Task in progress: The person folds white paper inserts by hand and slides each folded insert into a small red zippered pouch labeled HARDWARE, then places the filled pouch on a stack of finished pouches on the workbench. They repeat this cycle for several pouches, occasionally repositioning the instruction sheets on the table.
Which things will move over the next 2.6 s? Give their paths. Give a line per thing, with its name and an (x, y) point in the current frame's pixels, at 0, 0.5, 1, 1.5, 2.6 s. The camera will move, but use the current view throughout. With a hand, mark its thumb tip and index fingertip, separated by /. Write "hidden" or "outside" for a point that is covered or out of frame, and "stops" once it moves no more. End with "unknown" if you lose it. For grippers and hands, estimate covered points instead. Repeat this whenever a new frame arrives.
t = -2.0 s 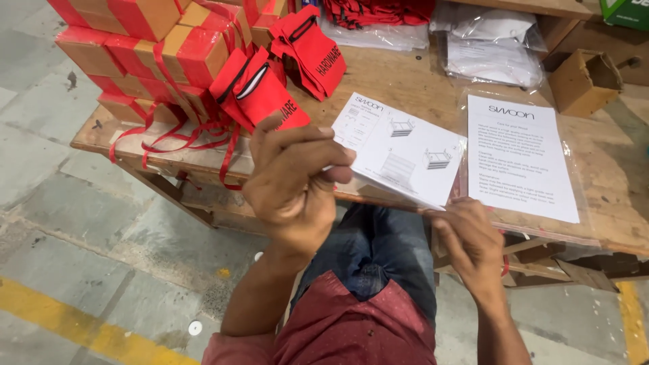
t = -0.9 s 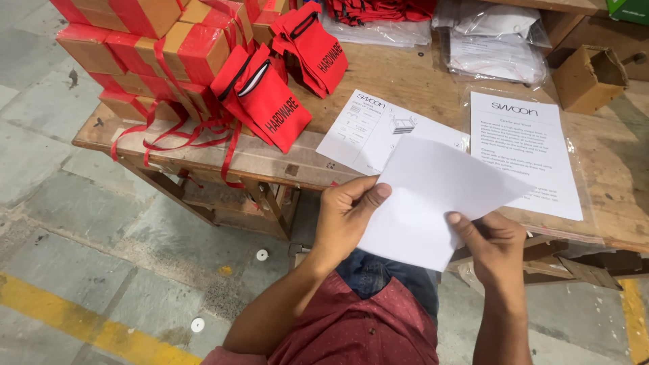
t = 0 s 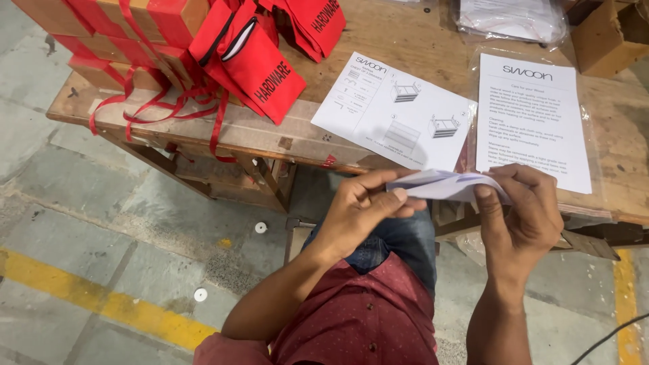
folded white paper insert: (446, 187) (456, 190) (458, 195) (457, 225) (446, 223)
left hand: (398, 189)/(414, 174) (403, 194)/(420, 194) (421, 208)/(429, 188) (415, 221)/(430, 201) (425, 231)/(423, 222)
right hand: (477, 184)/(488, 176) (470, 193)/(491, 176) (474, 188)/(493, 177) (484, 198)/(485, 196) (491, 210)/(475, 197)

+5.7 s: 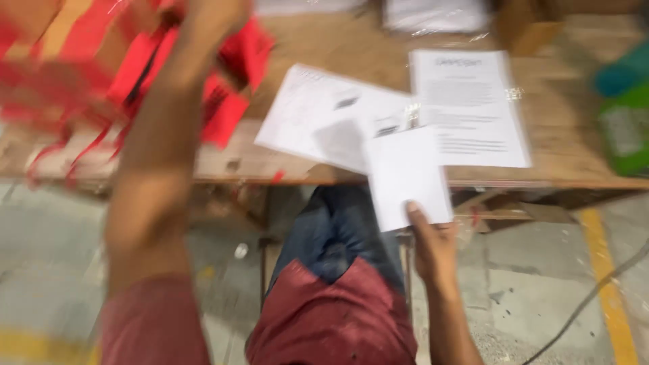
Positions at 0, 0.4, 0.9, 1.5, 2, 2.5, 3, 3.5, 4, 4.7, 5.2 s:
folded white paper insert: (408, 178) (402, 193) (406, 206) (401, 212) (412, 200) (371, 179) (361, 174) (366, 176) (371, 172) (383, 164) (389, 160)
red zippered HARDWARE pouch: (246, 49) (271, 30) (282, 65) (294, 103) (328, 135) (327, 132) (320, 131) (325, 132) (325, 132) (329, 121) (342, 126)
right hand: (413, 208)/(415, 195) (411, 222)/(406, 213) (412, 234)/(408, 227) (409, 235)/(410, 220) (422, 220)/(419, 204) (383, 194)/(379, 182) (369, 190)/(369, 168) (377, 184)/(375, 163) (377, 172)/(382, 161) unknown

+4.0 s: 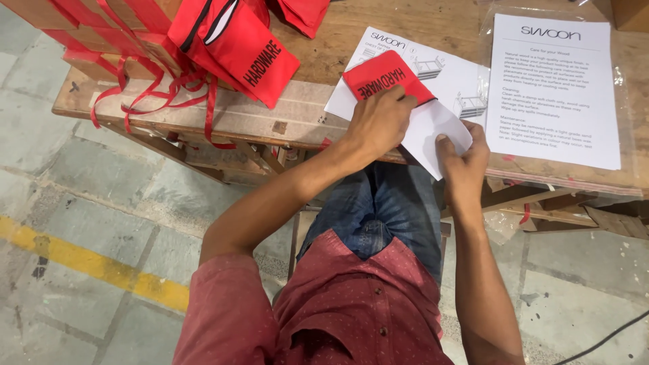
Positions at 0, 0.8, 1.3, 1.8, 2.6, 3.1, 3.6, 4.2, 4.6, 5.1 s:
folded white paper insert: (436, 136) (447, 130) (452, 128) (444, 128) (440, 109) (418, 116) hidden hidden hidden hidden
red zippered HARDWARE pouch: (387, 87) (379, 87) (390, 94) (405, 82) (411, 85) (405, 88) (404, 88) (405, 87) (408, 88) (423, 87)
left hand: (404, 112)/(409, 105) (412, 125)/(412, 110) (421, 126)/(421, 102) (447, 102)/(443, 96) (436, 105)/(447, 95) (403, 108)/(409, 91) (382, 97)/(389, 86) (405, 133)/(397, 100) (396, 133)/(397, 109) (400, 132)/(403, 114)

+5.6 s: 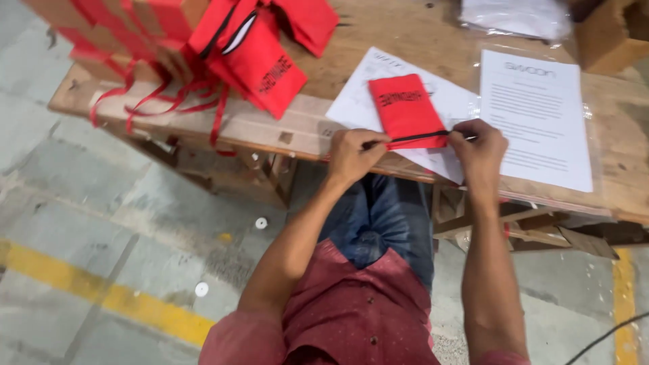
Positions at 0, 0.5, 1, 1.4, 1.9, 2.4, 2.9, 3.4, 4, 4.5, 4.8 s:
red zippered HARDWARE pouch: (408, 113) (408, 109) (400, 109) (402, 110) (403, 108) (402, 109) (410, 110) (401, 76) (348, 52) (267, 61) (270, 55)
left hand: (383, 144)/(386, 137) (382, 137)/(385, 130) (418, 147)/(425, 132) (430, 143)/(433, 131) (439, 136)/(434, 134) (434, 138)/(422, 129) (386, 132)/(375, 128) (371, 125)/(361, 107) (346, 90)/(348, 83) (280, 90)/(238, 68) (276, 82)/(234, 62)
right hand: (450, 136)/(452, 131) (432, 144)/(440, 122) (439, 138)/(442, 124) (440, 132)/(444, 117) (438, 135)/(434, 127) (436, 137)/(438, 123) (442, 132)/(449, 120) (442, 77)/(435, 72) (372, 104)/(364, 90) (377, 136)/(369, 129) (372, 139)/(365, 134)

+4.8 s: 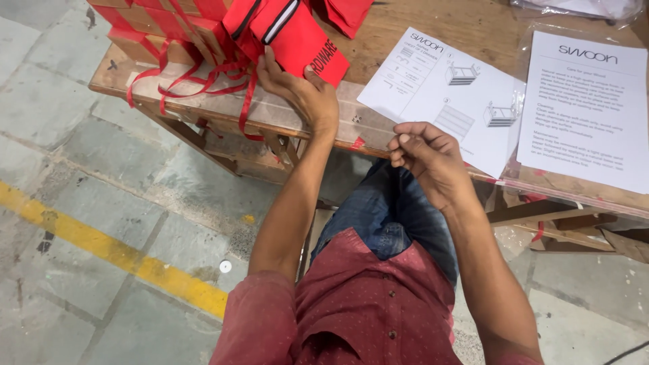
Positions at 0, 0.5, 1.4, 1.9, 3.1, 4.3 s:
red zippered HARDWARE pouch: (347, 12) (347, 12) outside hidden (410, 36) (426, 53)
white assembly diagram sheet: (446, 99) (446, 99) (446, 99) (446, 99) (446, 122) (617, 44)
left hand: (307, 71)/(265, 51) (365, 77)/(378, 58) (347, 70)/(352, 50) (366, 74)/(375, 49) (385, 65)/(402, 30) (430, 98)/(468, 48)
right hand: (407, 137)/(399, 131) (407, 52)/(407, 45) outside unknown

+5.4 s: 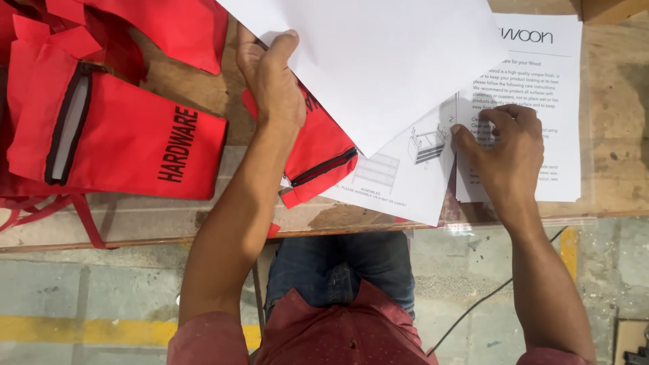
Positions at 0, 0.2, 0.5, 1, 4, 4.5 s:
white assembly diagram sheet: (365, 46) (368, 45) (369, 45) (370, 45) (413, 57) (394, 19)
white wood care text sheet: (519, 109) (528, 109) (526, 107) (520, 110) (322, 136) (233, 3)
left hand: (290, 37)/(277, 8) (293, 38)/(278, 8) (295, 39)/(283, 10) (298, 39)/(284, 9) (276, 22)/(350, 14) (303, 20)/(289, 20)
right hand: (459, 133)/(487, 118) (486, 124)/(486, 118) (498, 121)/(502, 122) (477, 129)/(488, 119) unknown

